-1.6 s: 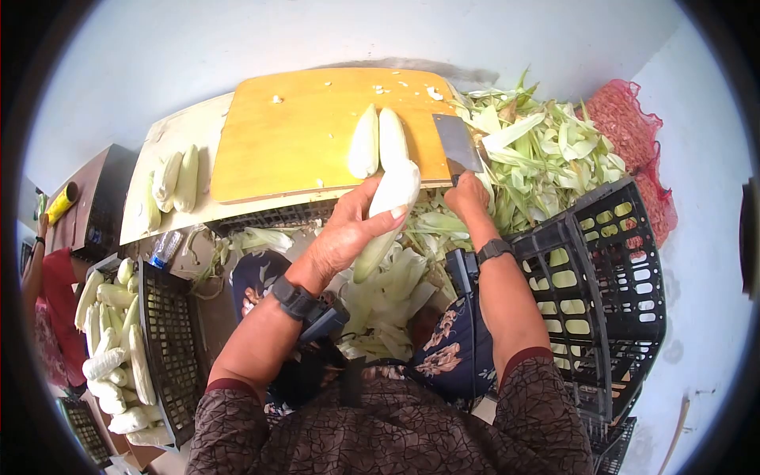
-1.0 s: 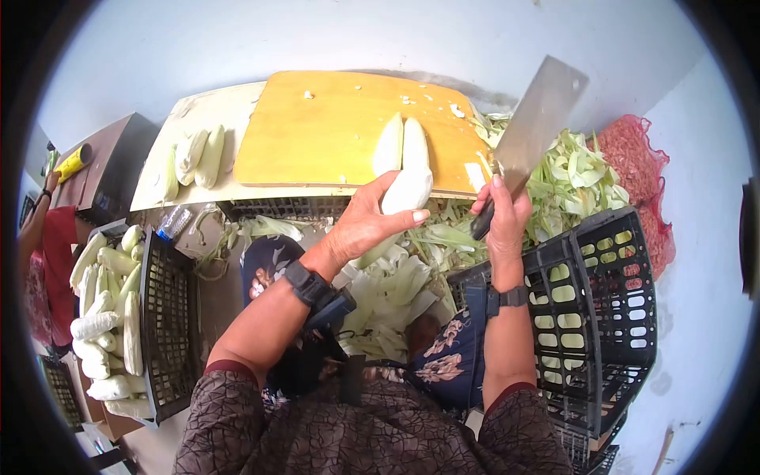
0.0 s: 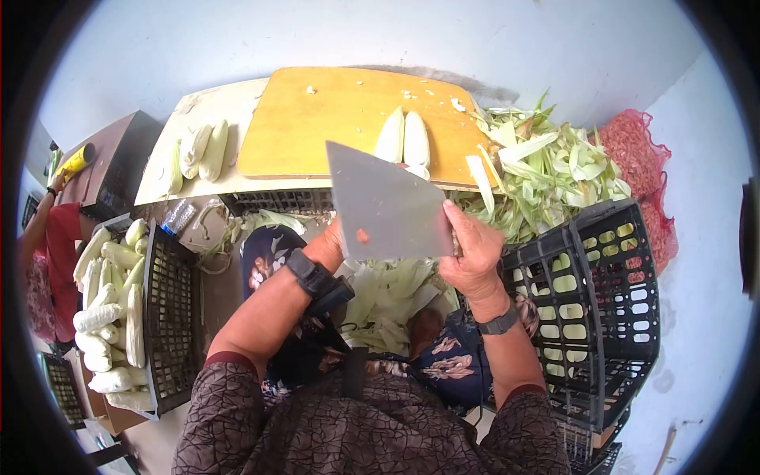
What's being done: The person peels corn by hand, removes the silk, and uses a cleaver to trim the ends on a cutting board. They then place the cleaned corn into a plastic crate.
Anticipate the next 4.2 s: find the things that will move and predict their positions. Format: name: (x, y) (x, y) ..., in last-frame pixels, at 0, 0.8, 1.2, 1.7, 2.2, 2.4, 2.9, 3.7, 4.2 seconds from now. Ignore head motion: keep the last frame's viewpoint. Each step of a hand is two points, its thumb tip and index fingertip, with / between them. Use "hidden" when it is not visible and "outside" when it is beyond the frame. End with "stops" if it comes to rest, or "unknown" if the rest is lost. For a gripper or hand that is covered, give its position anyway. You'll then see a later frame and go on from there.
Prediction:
steel cleaver: (389, 208) (375, 237) (377, 249) (381, 255) (457, 154) (529, 145) (388, 227) (377, 243) (431, 170)
pale husked corn ear: (417, 173) (410, 183) (412, 187) (409, 192) (414, 241) (413, 203) (415, 180) (412, 188) (401, 212)
left hand: (414, 220)/(416, 177) (415, 215)/(412, 188) (413, 214)/(408, 188) (409, 219)/(408, 194) (419, 248)/(421, 229) (425, 233)/(421, 190) (396, 190)/(415, 186) (416, 217)/(415, 191) (405, 242)/(410, 203)
right hand: (452, 231)/(451, 203) (432, 246)/(446, 210) (425, 244)/(452, 210) (435, 239)/(454, 210) (482, 207)/(487, 200) (505, 196)/(508, 195) (448, 246)/(460, 209) (435, 246)/(455, 213) (463, 215)/(471, 204)

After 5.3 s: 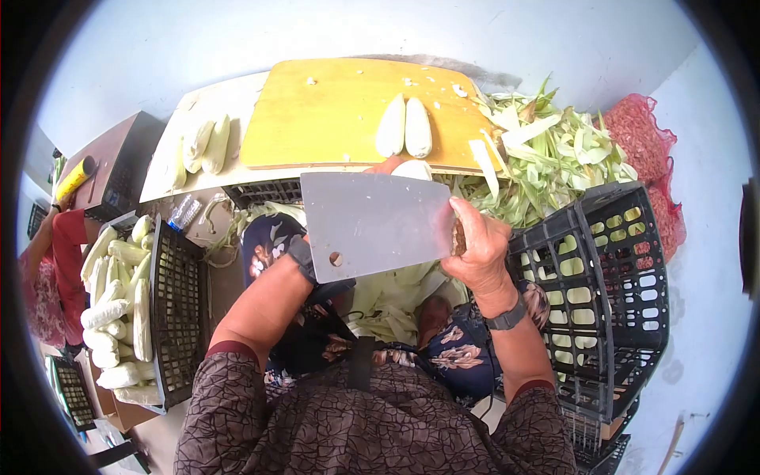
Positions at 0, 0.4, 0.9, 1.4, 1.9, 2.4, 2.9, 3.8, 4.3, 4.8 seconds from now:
steel cleaver: (378, 223) (383, 229) (522, 127) (454, 142) (387, 216) (399, 207) (490, 144) (476, 145) stops
pale husked corn ear: (412, 171) (412, 175) (401, 183) (407, 183) (407, 166) (405, 159) (374, 169) (361, 155) (371, 156) (417, 159)
left hand: (421, 212)/(424, 172) (419, 207)/(417, 182) (415, 212)/(412, 167) (422, 215)/(412, 169) (417, 203)/(415, 167) (416, 204)/(412, 168) (397, 170)/(388, 137) (313, 116)/(340, 119) (331, 122)/(356, 124) (346, 120)/(397, 129)
right hand: (450, 238)/(457, 197) (440, 225)/(457, 194) (501, 183)/(505, 184) (473, 197)/(485, 182) (446, 230)/(459, 194) (451, 221)/(460, 194) (484, 170)/(484, 179) (462, 167)/(478, 167) (422, 192)/(412, 183) (482, 166)/(474, 172)

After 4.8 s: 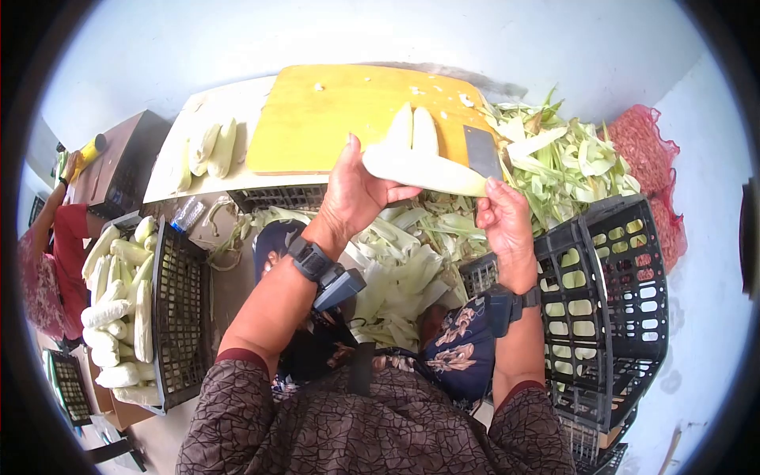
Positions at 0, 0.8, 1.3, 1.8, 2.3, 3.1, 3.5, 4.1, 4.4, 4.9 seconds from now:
pale husked corn ear: (425, 171) (439, 209) (449, 195) (452, 196) (451, 202) (418, 248) (412, 244) (385, 240) (381, 234) (399, 241)
left hand: (355, 130)/(406, 141) (433, 212)/(434, 219) (431, 213)/(437, 194) (428, 235)/(433, 203) (428, 243)/(433, 214) (420, 265)/(427, 256) (407, 238)/(424, 241) (379, 231)/(400, 231) (371, 219)/(396, 221) (390, 225)/(412, 232)
right hand: (489, 179)/(480, 185) (492, 179)/(484, 191) (463, 197)/(455, 197) (454, 202)/(448, 204) (490, 183)/(480, 177) (432, 206)/(436, 215) (419, 226)/(431, 212) (391, 259)/(396, 233) (388, 239)/(385, 231) (414, 246)/(415, 234)

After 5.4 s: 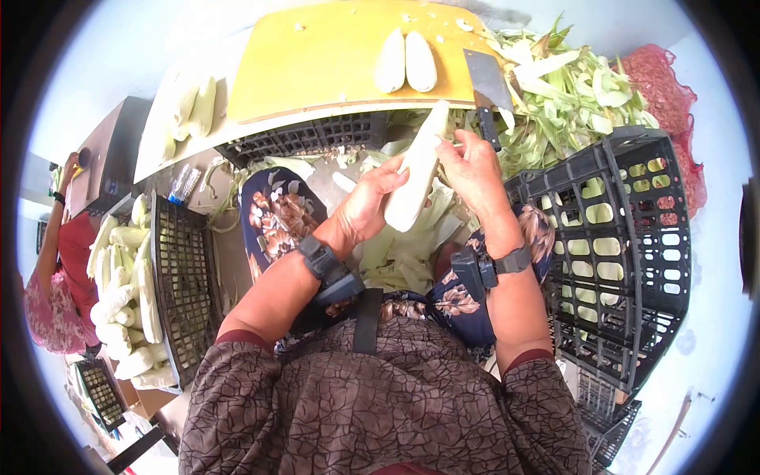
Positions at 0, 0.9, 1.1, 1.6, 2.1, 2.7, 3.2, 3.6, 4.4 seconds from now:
pale husked corn ear: (417, 169) (441, 176) (439, 181) (435, 186) (413, 143) (224, 79) (211, 93) (220, 81) (214, 101)
left hand: (407, 168)/(423, 158) (437, 221)/(429, 197) (434, 223)/(430, 198) (431, 224)/(427, 194) (424, 187)/(418, 159) (250, 90)/(236, 83) (226, 111)/(206, 101) (236, 105)/(218, 91) (401, 101)/(400, 68)
right hand: (441, 141)/(453, 148) (477, 118)/(450, 131) (499, 113)/(445, 127) (486, 120)/(428, 143) (498, 116)/(457, 131) (464, 122)/(437, 151) (451, 134)/(432, 161) (433, 142)/(424, 171) (411, 176)/(425, 187)

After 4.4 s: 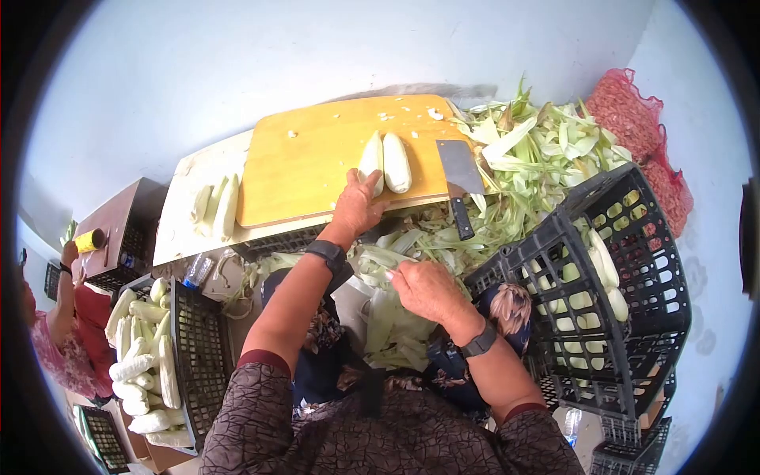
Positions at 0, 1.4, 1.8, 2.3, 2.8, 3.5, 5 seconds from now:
steel cleaver: (460, 170) (460, 170) (460, 170) (460, 170) (460, 170) (456, 169) (471, 148)
pale husked corn ear: (370, 163) (339, 167) (330, 167) (355, 209) (391, 216) (380, 232) (380, 237)
left hand: (382, 204)/(378, 173) (321, 172)/(318, 173) (317, 171)/(308, 170) (292, 182)/(304, 191) (382, 219)/(390, 207) (392, 243)/(386, 214) (395, 248)/(389, 219)
right hand: (392, 273)/(406, 280) (394, 286)/(408, 285) (399, 288)/(409, 284) (413, 239)/(435, 208) (394, 258)/(407, 252) (443, 214)/(461, 207) (449, 211)/(450, 214)

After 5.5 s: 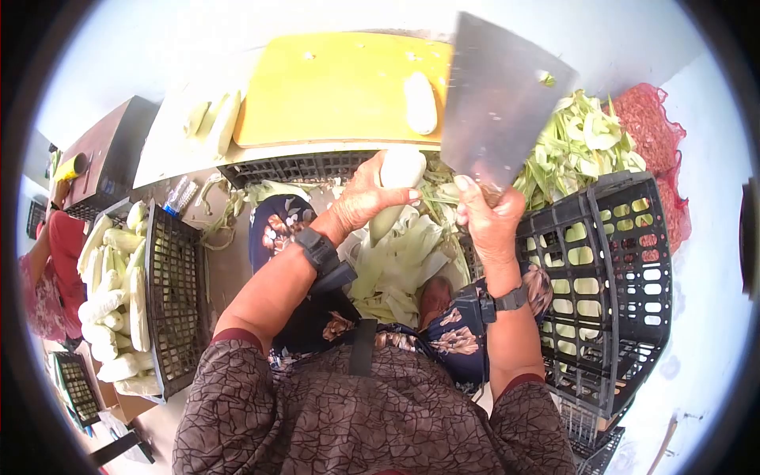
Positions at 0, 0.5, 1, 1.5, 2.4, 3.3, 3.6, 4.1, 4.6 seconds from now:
steel cleaver: (496, 107) (376, 180) (361, 221) (362, 239) (394, 221) (436, 145) (430, 145) (378, 193) (366, 207)
pale husked corn ear: (398, 178) (402, 172) (406, 165) (406, 172) (399, 166) (400, 188) (405, 179) (406, 162) (401, 164)
left hand: (419, 196)/(412, 157) (424, 199)/(419, 164) (387, 228)/(389, 187) (376, 219)/(382, 178) (405, 201)/(410, 180) (415, 220)/(411, 185) (414, 206)/(414, 170) (402, 181)/(405, 163) (405, 185)/(404, 161)
right hand: (459, 179)/(459, 178) (449, 203)/(450, 178) (447, 222)/(440, 189) (435, 224)/(443, 197) (453, 207)/(462, 190) (471, 192)/(480, 190) (464, 195)/(474, 189) (449, 224)/(455, 210) (445, 233)/(448, 206)

